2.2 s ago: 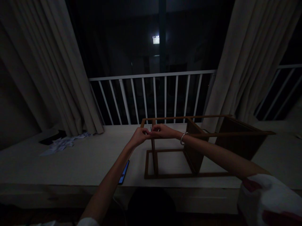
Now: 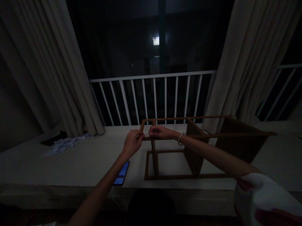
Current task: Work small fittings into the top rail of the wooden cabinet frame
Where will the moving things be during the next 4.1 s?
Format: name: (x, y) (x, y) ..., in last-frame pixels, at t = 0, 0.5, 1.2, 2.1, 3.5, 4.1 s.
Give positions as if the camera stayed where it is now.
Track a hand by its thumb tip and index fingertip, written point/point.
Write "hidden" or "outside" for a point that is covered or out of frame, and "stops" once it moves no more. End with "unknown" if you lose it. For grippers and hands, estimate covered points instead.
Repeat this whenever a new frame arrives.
small metal hex key: (146, 135) (147, 135) (148, 135) (149, 134) (153, 129) (159, 132)
left hand: (143, 136)/(144, 137) (143, 136)/(145, 135) (145, 137)/(147, 136) (145, 136)/(149, 133) (152, 133)/(153, 132) (154, 134)/(157, 134)
right hand: (151, 136)/(152, 136) (151, 135)/(152, 135) (152, 136)/(153, 136) (152, 137)/(153, 137) (155, 126)/(154, 126) (156, 124)/(155, 125)

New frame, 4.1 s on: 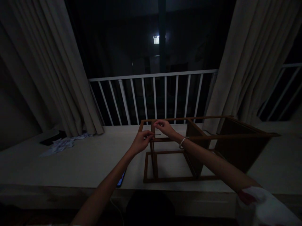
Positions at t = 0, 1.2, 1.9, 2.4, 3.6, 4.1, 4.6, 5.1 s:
small metal hex key: (157, 134) (152, 135) (149, 137) (145, 138) (147, 137) (147, 137) (149, 137) (151, 135)
left hand: (153, 136)/(155, 136) (152, 136)/(154, 138) (151, 139)/(153, 139) (149, 138)/(151, 140) (147, 136)/(148, 136) (146, 136)/(148, 137) (149, 138)/(150, 138) (150, 138)/(150, 138)
right hand: (155, 125)/(154, 126) (152, 136)/(149, 136) (151, 139)/(148, 137) (151, 139)/(149, 138) (151, 139)/(151, 139) (151, 141)/(151, 140) (151, 141)/(151, 140) (154, 131)/(152, 132)

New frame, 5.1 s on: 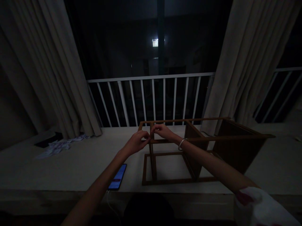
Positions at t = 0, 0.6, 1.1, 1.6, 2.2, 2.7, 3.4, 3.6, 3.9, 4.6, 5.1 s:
right hand: (154, 132)/(151, 134) (153, 133)/(150, 132) (154, 132)/(152, 133) (156, 132)/(155, 134) (157, 132)/(155, 134) (157, 133)/(155, 134) (154, 134)/(152, 134) (152, 136)/(150, 135) (152, 138)/(148, 138) stops

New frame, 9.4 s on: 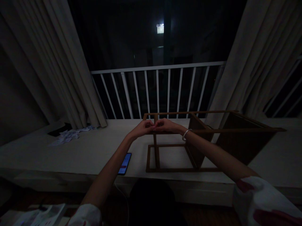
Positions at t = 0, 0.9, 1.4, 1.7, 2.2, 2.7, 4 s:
right hand: (156, 130)/(156, 129) (156, 123)/(154, 124) (156, 120)/(159, 124) (156, 120)/(160, 126) (156, 123)/(162, 127) (156, 126)/(161, 130) (157, 130)/(160, 133)

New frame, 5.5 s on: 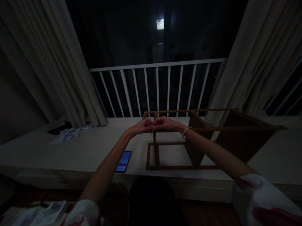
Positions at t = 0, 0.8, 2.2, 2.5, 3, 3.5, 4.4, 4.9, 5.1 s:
small metal hex key: (152, 131) (153, 127) (151, 128) (151, 127) (154, 123) (159, 126) (159, 128) stops
right hand: (156, 129)/(154, 128) (156, 129)/(154, 128) (155, 129)/(155, 129) (155, 129)/(155, 129) (154, 121)/(157, 121) (157, 118)/(159, 120) (155, 126)/(160, 129) (155, 127)/(158, 130) (155, 127)/(157, 130)

